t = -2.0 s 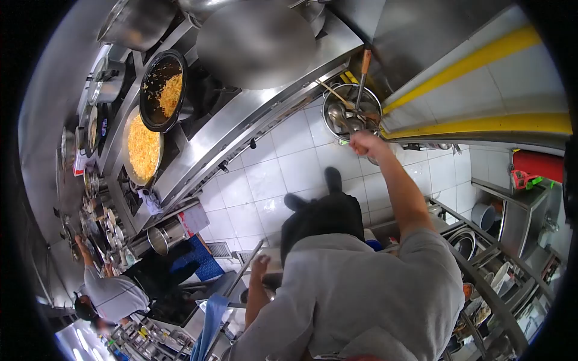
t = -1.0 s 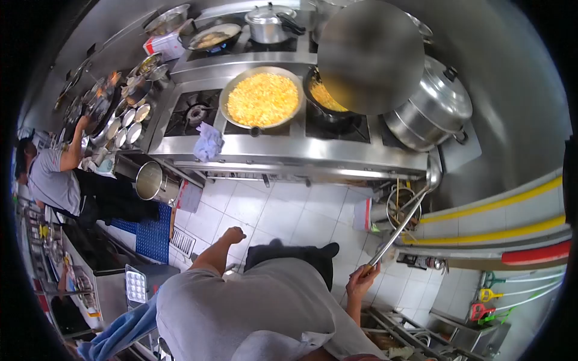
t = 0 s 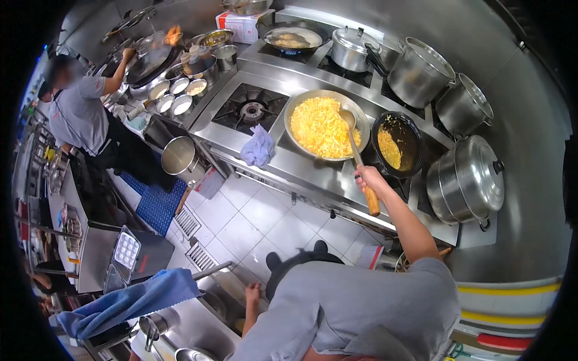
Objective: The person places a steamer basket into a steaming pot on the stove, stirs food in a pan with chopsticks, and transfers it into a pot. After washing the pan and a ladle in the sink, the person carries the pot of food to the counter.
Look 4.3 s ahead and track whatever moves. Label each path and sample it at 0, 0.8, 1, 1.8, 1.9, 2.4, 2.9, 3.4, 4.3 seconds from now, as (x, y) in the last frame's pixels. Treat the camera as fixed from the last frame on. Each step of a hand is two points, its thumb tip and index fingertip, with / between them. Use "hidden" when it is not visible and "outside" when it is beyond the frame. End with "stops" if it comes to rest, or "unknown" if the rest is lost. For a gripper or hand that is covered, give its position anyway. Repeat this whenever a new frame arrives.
steel ladle with wooden handle: (357, 155) (354, 159) (368, 160) (414, 181) (410, 182) (388, 161) (351, 147) (353, 153) (360, 152)
left hand: (260, 281)/(260, 281) (256, 285)/(255, 285) (263, 289)/(261, 287) (263, 275)/(261, 274) (261, 278)/(258, 276) (260, 281)/(257, 280) (255, 275)/(254, 274) (253, 270)/(254, 270) (256, 285)/(255, 285)
right hand: (359, 165)/(359, 171) (361, 163)/(358, 165) (375, 164)/(368, 164) (411, 193)/(409, 195) (405, 199)/(407, 200) (384, 181)/(385, 179) (360, 163)/(364, 159) (359, 159)/(354, 167) (367, 157)/(357, 158)

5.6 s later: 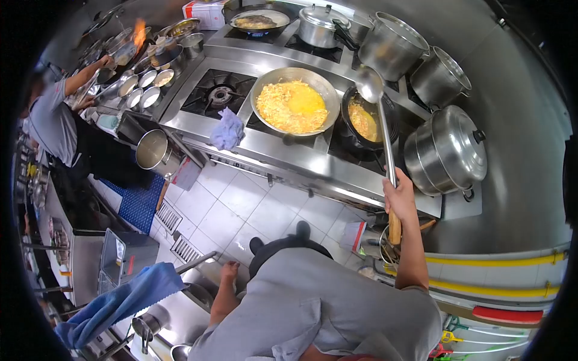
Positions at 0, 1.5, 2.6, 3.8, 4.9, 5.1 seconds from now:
steel ladle with wooden handle: (387, 144) (309, 131) (306, 115) (295, 142) (354, 127) (381, 130)
left hand: (238, 262)/(235, 262) (234, 266)/(234, 267) (247, 278)/(245, 279) (229, 270)/(230, 269) (232, 263)/(232, 263) (237, 256)/(237, 256)
right hand: (385, 181)/(385, 169) (335, 157)/(330, 137) (321, 138)/(321, 123) (301, 144)/(292, 149) (369, 141)/(354, 136) (396, 151)/(381, 141)

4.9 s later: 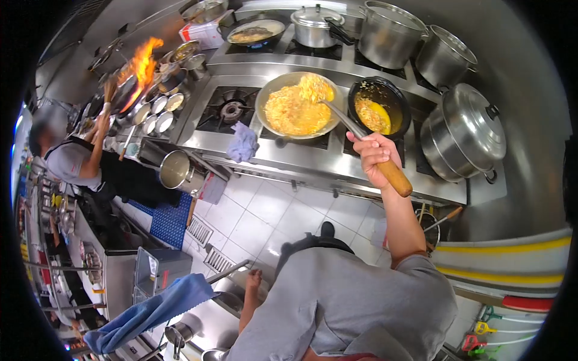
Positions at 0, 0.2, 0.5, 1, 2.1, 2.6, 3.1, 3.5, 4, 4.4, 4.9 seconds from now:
steel ladle with wooden handle: (350, 125) (377, 123) (393, 138) (396, 149) (333, 140) (310, 120) (327, 149) (325, 150) (333, 114) (335, 99) (342, 99)
wide metal pan with black handle: (299, 106) (299, 106) (299, 106) (299, 106) (299, 106) (299, 106) (298, 110) (292, 106) (291, 105) (285, 107) (276, 106)
left hand: (260, 270)/(260, 269) (265, 263)/(265, 263) (270, 275)/(268, 274) (263, 267)/(263, 268) (272, 277)/(273, 277) (268, 154)/(286, 163) (285, 136)/(286, 140) (272, 133)/(273, 138) (267, 131)/(265, 135) (259, 133)/(255, 135) (265, 136)/(261, 139)
right hand: (369, 137)/(352, 134) (397, 142)/(379, 135) (396, 155)/(388, 150) (397, 176)/(405, 162) (367, 165)/(354, 147) (331, 146)/(325, 129) (338, 182)/(344, 171) (321, 176)/(327, 184) (331, 130)/(338, 133) (340, 109)/(346, 113) (352, 113)/(356, 118)

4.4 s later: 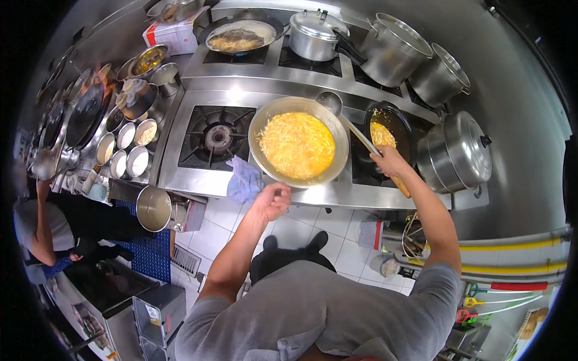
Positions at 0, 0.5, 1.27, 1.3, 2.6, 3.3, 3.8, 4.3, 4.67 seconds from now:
steel ladle with wooden handle: (365, 142) (372, 142) (433, 133) (433, 133) (469, 202) (439, 170) (431, 179) (432, 192) (422, 189)
wide metal pan with black handle: (298, 142) (295, 146) (364, 115) (365, 115) (400, 105) (416, 107) (414, 108) (411, 99) (414, 93)
left hand: (286, 186)/(282, 189) (305, 198)/(301, 202) (390, 169)/(390, 176) (391, 168)/(391, 175) (418, 159)/(416, 161) (426, 162)/(425, 165) (429, 164)/(429, 167) (415, 158)/(415, 163) (405, 148)/(403, 151)
right hand: (372, 155)/(375, 157) (383, 158)/(386, 163) (438, 148)/(438, 152) (438, 148)/(438, 152) (466, 230)/(468, 221) (432, 192)/(437, 183) (434, 204)/(439, 192) (434, 219)/(438, 207) (420, 220)/(426, 204)

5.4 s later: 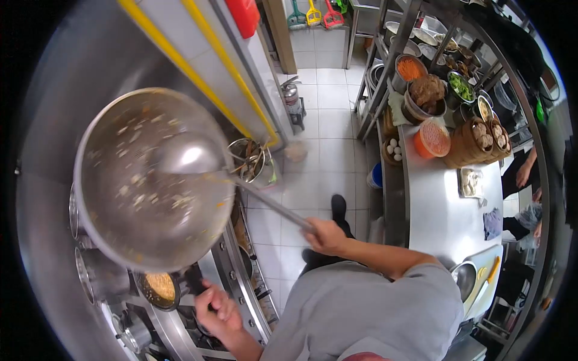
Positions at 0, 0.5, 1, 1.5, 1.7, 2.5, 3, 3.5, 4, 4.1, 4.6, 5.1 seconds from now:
steel ladle with wooden handle: (266, 200) (366, 122) (357, 35) outside outside outside outside outside stops
wide metal pan with black handle: (154, 180) (321, 98) (332, 35) outside outside (367, 13) (372, 16) stops
left hand: (203, 290)/(204, 281) (319, 104)/(317, 106) (336, 26)/(335, 27) outside outside (374, 3)/(374, 2) (376, 9)/(375, 9) outside outside outside outside outside
right hand: (305, 234)/(304, 225) (377, 153)/(382, 155) (361, 52)/(365, 58) (361, 1)/(363, 3) outside (394, 0)/(396, 3) (395, 1)/(396, 3) outside/(381, 2) outside outside (381, 2)/(382, 1) (381, 2)/(382, 2)

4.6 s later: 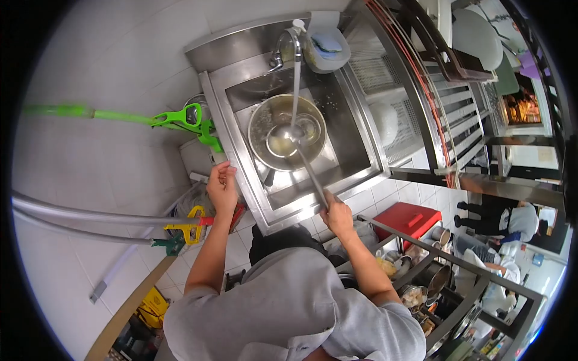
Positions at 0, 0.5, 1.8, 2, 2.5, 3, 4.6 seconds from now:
steel ladle with wooden handle: (312, 178) (311, 170) (264, 332) (264, 357) outside outside hidden
left hand: (231, 169)/(230, 163) (265, 107)/(260, 101) (293, 296)/(300, 291) (276, 333)/(280, 329) (290, 342)/(293, 338) outside outside
right hand: (325, 209)/(326, 189) (323, 196)/(324, 186) (250, 327)/(251, 326) (258, 346)/(259, 349) outside outside outside

